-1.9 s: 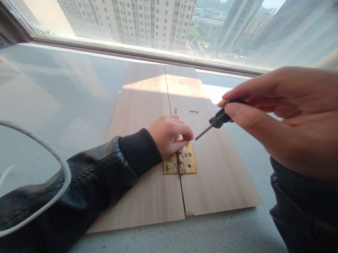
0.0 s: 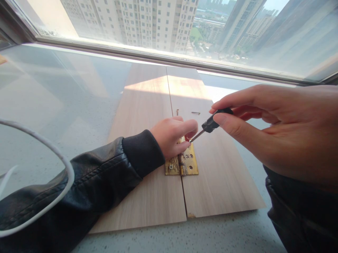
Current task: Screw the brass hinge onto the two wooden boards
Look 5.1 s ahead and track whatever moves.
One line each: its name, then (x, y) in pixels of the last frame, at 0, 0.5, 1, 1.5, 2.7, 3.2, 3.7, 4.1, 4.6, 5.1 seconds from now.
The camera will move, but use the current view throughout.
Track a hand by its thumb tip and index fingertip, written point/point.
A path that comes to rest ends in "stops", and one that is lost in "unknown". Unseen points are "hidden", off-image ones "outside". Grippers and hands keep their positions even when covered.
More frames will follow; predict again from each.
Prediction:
black-handled screwdriver: (211, 124) (210, 127) (214, 127) (222, 131) hidden hidden (226, 139) (223, 137) (224, 142) (223, 144)
left hand: (187, 139)/(188, 141) (187, 140)/(190, 141) (188, 140)/(193, 142) (189, 141)/(194, 142) (190, 141)/(193, 143) (189, 141)/(192, 143) (188, 141)/(192, 143) (190, 142)/(193, 142) (192, 142)/(195, 144) (191, 146)/(198, 147)
right hand: (220, 116)/(221, 119) (217, 119)/(217, 120) (222, 119)/(220, 117) (231, 122)/(232, 118) unknown

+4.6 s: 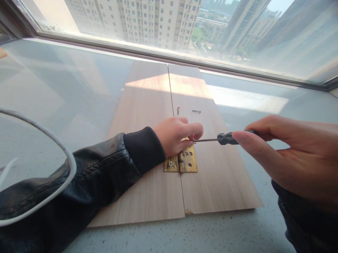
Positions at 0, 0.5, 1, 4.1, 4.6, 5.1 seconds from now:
left hand: (192, 139)/(195, 141) (191, 143)/(198, 145) (188, 144)/(195, 143) (186, 122)/(185, 122) (167, 113)/(163, 104) (168, 114)/(164, 104)
right hand: (236, 134)/(246, 139) (237, 143)/(242, 135) (238, 148)/(243, 139) (230, 138)/(232, 126) (237, 146)/(234, 133) unknown

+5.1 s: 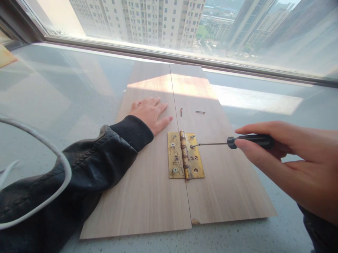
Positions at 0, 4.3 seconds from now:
left hand: (171, 116)/(166, 105) (194, 143)/(193, 144)

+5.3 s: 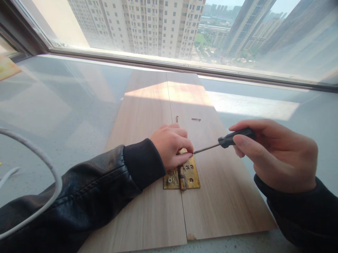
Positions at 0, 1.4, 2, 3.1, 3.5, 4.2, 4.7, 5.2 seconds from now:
black-handled screwdriver: (226, 141) (222, 140) (224, 142) (218, 134) (218, 134) (218, 137) stops
left hand: (191, 152)/(190, 156) (193, 151)/(192, 152) (192, 151)/(192, 153) (194, 149)/(195, 153) (188, 151)/(195, 154) (146, 110)/(146, 112) (146, 112)/(144, 113) (144, 112)/(143, 114)
right hand: (231, 136)/(231, 131) (224, 141)/(226, 122) (225, 133)/(230, 136) (226, 129)/(218, 116) (215, 124)/(221, 128) (221, 132)/(219, 133) (210, 135)/(220, 136) (213, 142)/(223, 137)

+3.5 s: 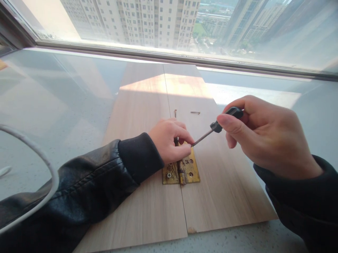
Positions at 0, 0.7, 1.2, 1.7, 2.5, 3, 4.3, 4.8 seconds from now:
black-handled screwdriver: (218, 126) (218, 129) (216, 131) (218, 130) (216, 127) (220, 133) stops
left hand: (187, 144)/(194, 147) (143, 104)/(143, 106) (143, 106)/(141, 108) (141, 106)/(140, 108) (141, 108)/(140, 109) stops
right hand: (215, 115)/(221, 120) (221, 124)/(220, 125) (210, 127)/(221, 128) (212, 134)/(223, 129) (215, 125)/(221, 123) (219, 137)/(216, 129) (209, 134)/(219, 129) unknown

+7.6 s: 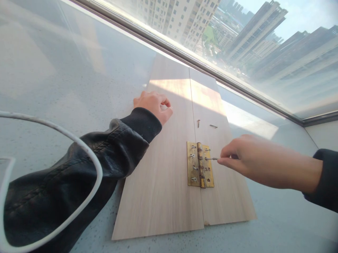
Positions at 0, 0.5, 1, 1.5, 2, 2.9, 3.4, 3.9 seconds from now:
black-handled screwdriver: (224, 159) (225, 160) (222, 160) (232, 164) (222, 160) (223, 159) (221, 160) (224, 161)
left hand: (169, 108)/(168, 108) (169, 108)/(168, 108) (169, 107)/(168, 108) (167, 105)/(167, 106) (166, 105)/(167, 105) (164, 101)/(165, 102) stops
right hand: (220, 155)/(233, 168) (227, 158)/(236, 170) (237, 159)/(232, 166) (223, 162)/(235, 171) (222, 157)/(235, 169) (216, 156)/(233, 167) (232, 158)/(233, 166) (233, 162)/(235, 172)

